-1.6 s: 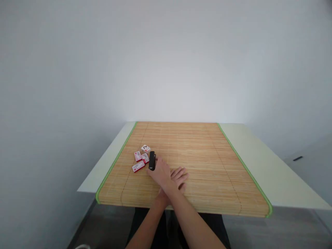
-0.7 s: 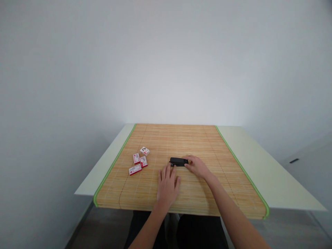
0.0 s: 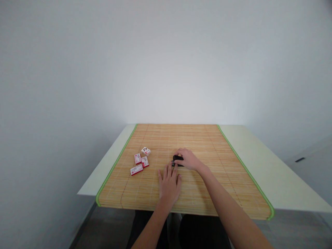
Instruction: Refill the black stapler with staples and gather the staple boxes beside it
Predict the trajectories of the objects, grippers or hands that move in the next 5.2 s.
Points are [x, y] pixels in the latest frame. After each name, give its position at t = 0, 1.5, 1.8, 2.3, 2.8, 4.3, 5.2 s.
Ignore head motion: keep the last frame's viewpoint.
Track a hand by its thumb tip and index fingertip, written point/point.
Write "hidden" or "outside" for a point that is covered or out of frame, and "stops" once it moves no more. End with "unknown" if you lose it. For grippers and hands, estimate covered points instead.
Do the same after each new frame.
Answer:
black stapler: [178, 160] [188, 162] stops
red and white staple box with grey picture: [145, 162] [145, 162] [147, 162] [181, 179] [184, 179] [178, 179] [183, 180]
left hand: [180, 176]/[178, 165] [150, 167]/[145, 162] [149, 167]/[143, 164] [175, 185]/[177, 177] [180, 184]/[182, 175] [174, 184]/[174, 176] [174, 184]/[173, 176]
right hand: [176, 162]/[175, 158] [206, 166]/[209, 157] [207, 166]/[208, 158] [203, 177]/[203, 178] [191, 183]/[192, 183] [179, 178]/[178, 180] [187, 179]/[186, 177]

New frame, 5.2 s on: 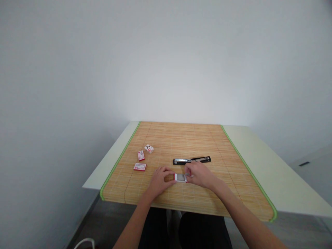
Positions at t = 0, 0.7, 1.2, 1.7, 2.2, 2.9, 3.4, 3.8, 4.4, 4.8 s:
black stapler: [191, 160] [191, 160] [191, 160] [191, 160] [191, 160] [190, 162] [192, 161] [185, 161] [184, 162] [194, 165]
silver strip of staples: hidden hidden [191, 177] [185, 165] [179, 160] [179, 161] hidden hidden hidden hidden
left hand: [176, 182]/[176, 174] [177, 182]/[176, 174] [181, 184]/[181, 176] [176, 169]/[174, 163] [178, 166]/[177, 160] stops
right hand: [189, 178]/[188, 175] [196, 179]/[195, 177] [190, 178]/[190, 178] [189, 167]/[188, 166] [184, 161]/[183, 160] [184, 165]/[182, 163] [208, 163]/[206, 156] [188, 159]/[187, 153] [191, 163]/[188, 160] [199, 169]/[198, 162]

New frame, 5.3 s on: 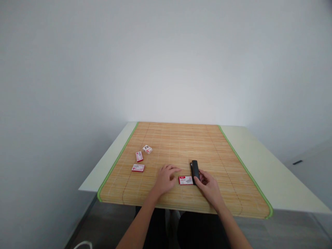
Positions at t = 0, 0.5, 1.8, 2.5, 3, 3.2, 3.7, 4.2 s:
red and white staple box: [138, 168] [138, 168] [138, 168] [138, 168] [150, 169] [175, 173] [184, 176] [184, 180]
left hand: [174, 178]/[182, 170] [184, 191]/[192, 172] [185, 187]/[183, 171] [169, 176]/[165, 165] [152, 173]/[147, 166] [173, 182]/[173, 168] [181, 186]/[184, 170] [158, 167]/[154, 155]
right hand: [196, 178]/[196, 171] [196, 177]/[196, 171] [190, 178]/[190, 171] [196, 175]/[195, 167] [195, 176]/[194, 168] stops

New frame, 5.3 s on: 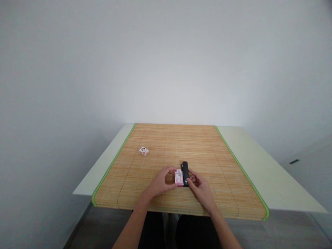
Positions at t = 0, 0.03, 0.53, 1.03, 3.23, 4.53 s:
black stapler: [185, 174] [185, 174] [185, 174] [185, 174] [186, 174] [222, 169]
red and white staple box with grey picture: [178, 182] [178, 182] [178, 182] [178, 182] hidden [216, 178]
red and white staple box: [179, 184] [179, 184] [179, 184] [179, 184] hidden [216, 176]
red and white staple box: [178, 176] [179, 176] [180, 177] [179, 176] [181, 177] [216, 172]
small white patterned staple box: [144, 151] [144, 151] [144, 151] [143, 151] [178, 166] [211, 161]
left hand: [177, 186]/[178, 170] [177, 186]/[178, 170] [180, 189]/[179, 169] [147, 155]/[140, 148] [179, 170]/[179, 164] [210, 163]/[218, 161]
right hand: [189, 180]/[189, 171] [189, 180]/[189, 171] [189, 180]/[189, 171] [189, 179]/[189, 171] [184, 188]/[188, 171] [220, 182]/[221, 168]

